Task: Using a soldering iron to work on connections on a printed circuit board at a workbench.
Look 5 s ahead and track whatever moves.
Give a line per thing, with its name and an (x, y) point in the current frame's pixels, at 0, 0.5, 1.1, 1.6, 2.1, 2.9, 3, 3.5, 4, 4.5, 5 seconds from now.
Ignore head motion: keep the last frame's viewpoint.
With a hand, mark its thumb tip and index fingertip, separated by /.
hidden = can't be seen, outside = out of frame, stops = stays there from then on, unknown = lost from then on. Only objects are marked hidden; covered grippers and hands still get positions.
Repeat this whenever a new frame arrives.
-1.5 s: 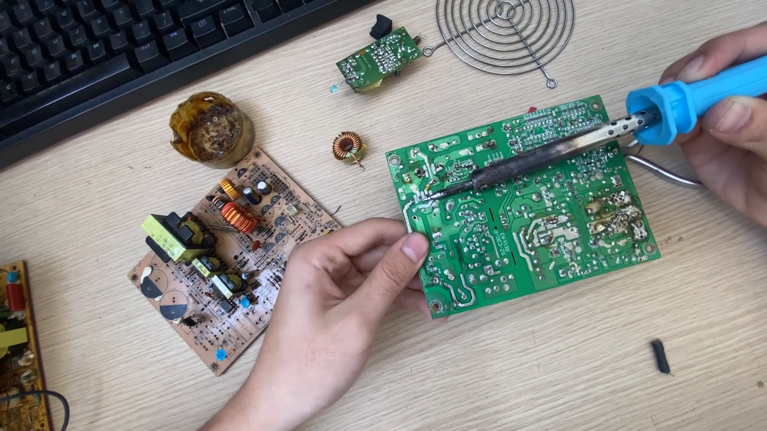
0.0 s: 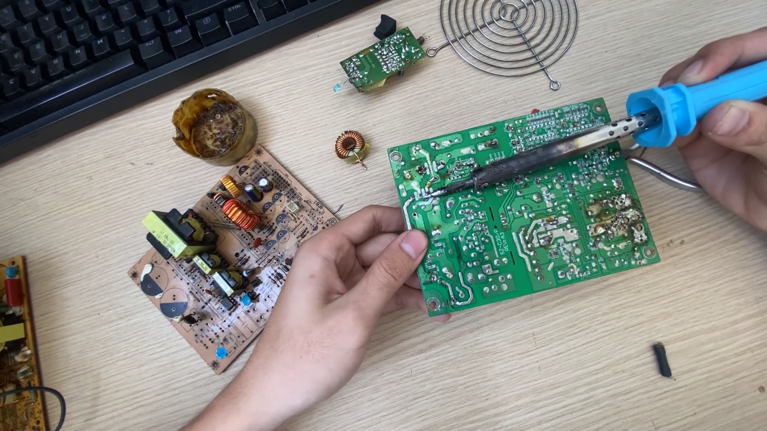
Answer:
large green circuit board: (524, 207) (522, 205) (522, 203) (531, 211) (528, 208) (530, 210) (536, 219) (552, 255) (540, 226) stops
blue-handled soldering iron: (653, 119) (651, 117) (652, 119) (651, 112) (654, 112) (669, 111) (670, 111) (677, 106) (658, 89) stops
left hand: (419, 241)/(441, 239) (403, 223)/(431, 245) (409, 230)/(421, 257) (417, 238)/(434, 262) (422, 243)/(430, 260) (427, 249)/(435, 269) (428, 252)/(439, 276) (435, 253)/(448, 286) (426, 239)/(439, 265) (424, 235)/(443, 262) (426, 234)/(446, 259)
right hand: (708, 114)/(687, 73) (707, 117)/(685, 75) (705, 119)/(685, 76) (711, 103)/(686, 64) (717, 99)/(698, 59) (724, 97)/(706, 59) (729, 97)/(710, 60) (737, 81)/(738, 38) (722, 55)/(734, 17) stops

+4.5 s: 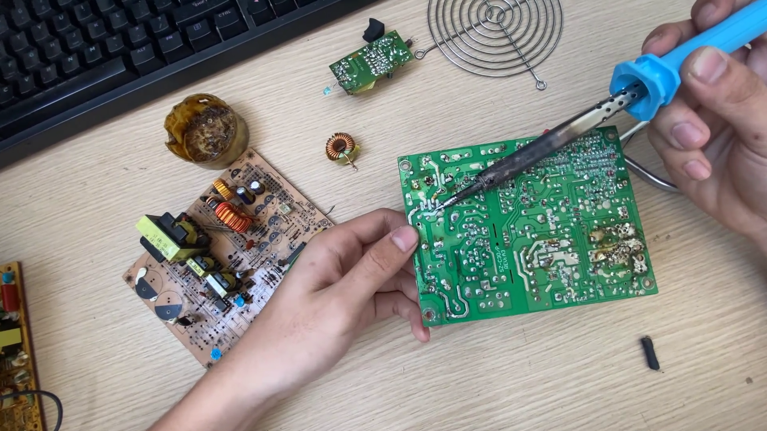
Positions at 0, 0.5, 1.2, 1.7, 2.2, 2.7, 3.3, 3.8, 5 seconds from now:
left hand: (412, 239)/(432, 264) (413, 238)/(435, 261) (415, 240)/(428, 264) (414, 244)/(436, 263) (415, 244)/(437, 265) (419, 251)/(438, 253) (427, 268)/(437, 259) (431, 270)/(442, 252) (434, 265)/(442, 274)

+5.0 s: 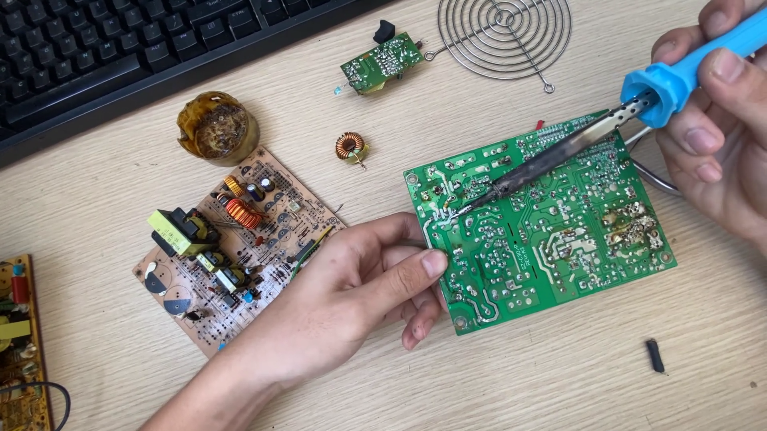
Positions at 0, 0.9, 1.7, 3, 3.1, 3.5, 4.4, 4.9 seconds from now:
right hand: (713, 60)/(711, 34) (721, 55)/(712, 23) (700, 74)/(696, 31) (698, 58)/(695, 51) (698, 57)/(695, 50) (702, 50)/(693, 56) (701, 53)/(669, 44) (738, 34)/(711, 34)

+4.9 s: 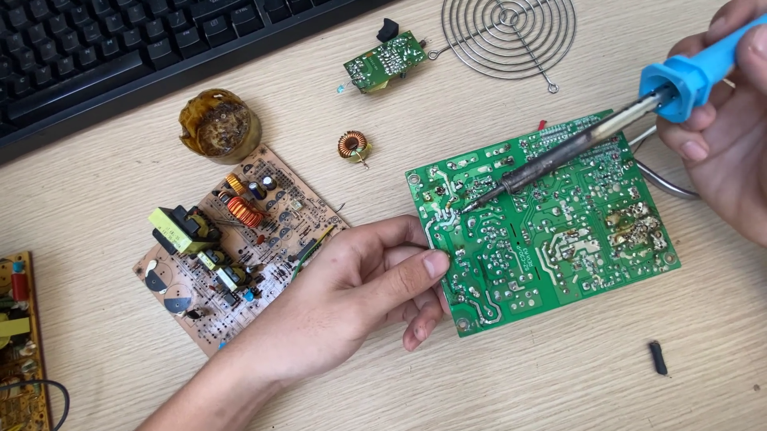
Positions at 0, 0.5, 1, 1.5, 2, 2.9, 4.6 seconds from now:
blue-handled soldering iron: (668, 92) (650, 96) (637, 91) (630, 93) (636, 87) (640, 98) (646, 82)
small cup of brown rosin flux: (221, 126) (221, 126) (221, 126) (221, 126) (221, 126) (210, 132) (365, 231)
left hand: (444, 265)/(446, 281) (444, 264)/(450, 280) (443, 265)/(446, 283) (444, 265)/(449, 280) (443, 265)/(446, 281) (213, 144)/(179, 122) unknown
right hand: (746, 35)/(718, 35) (730, 38)/(695, 42) (713, 35)/(680, 47) (703, 38)/(677, 49) (709, 32)/(681, 44) (691, 67)/(675, 50) (699, 54)/(684, 33)

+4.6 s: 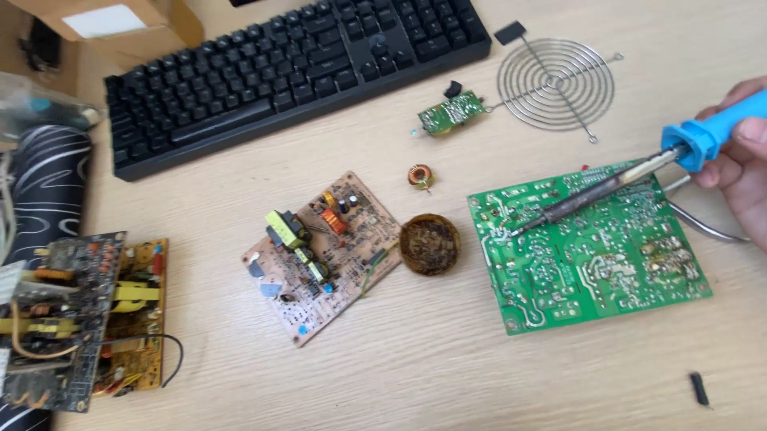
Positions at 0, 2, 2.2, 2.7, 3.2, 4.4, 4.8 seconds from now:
blue-handled soldering iron: (684, 148) (669, 180) (678, 174) (704, 173) (724, 186) (674, 189) (669, 178)
small cup of brown rosin flux: (429, 244) (429, 244) (429, 244) (438, 235) (467, 236) (481, 227) (489, 222)
right hand: (734, 128)/(719, 110) (719, 162)/(708, 136) (734, 153)/(719, 130) (761, 149)/(749, 132) (766, 167)/(745, 147) (757, 204)/outside (744, 186)/(756, 138)

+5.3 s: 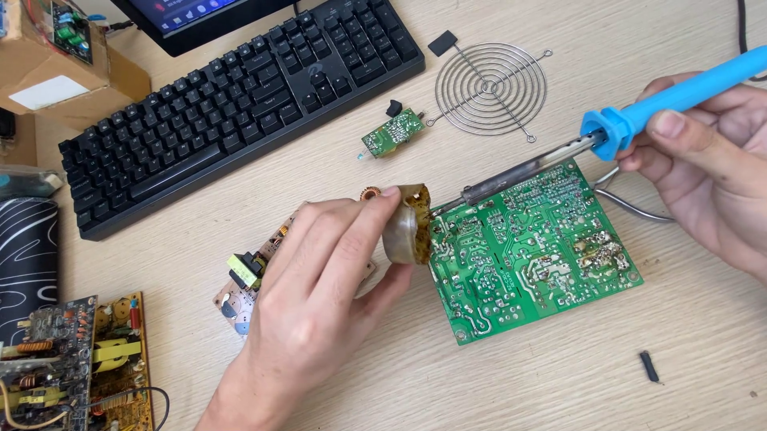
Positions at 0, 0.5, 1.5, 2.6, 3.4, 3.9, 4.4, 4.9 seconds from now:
blue-handled soldering iron: (600, 136) (601, 143) (605, 151) stops
small cup of brown rosin flux: (407, 224) (310, 180) (309, 190) stops
left hand: (408, 241)/(387, 192) (328, 205)/(284, 169) (456, 347)/(450, 358) (470, 351)/(457, 357) (470, 351)/(458, 357) (471, 351)/(456, 362) stops
right hand: (659, 122)/(642, 99) (649, 122)/(632, 114) (653, 128)/(634, 114) (644, 132)/(626, 119) (647, 130)/(630, 117) (645, 132)/(630, 115) (647, 131)/(632, 123) (645, 129)/(627, 116)

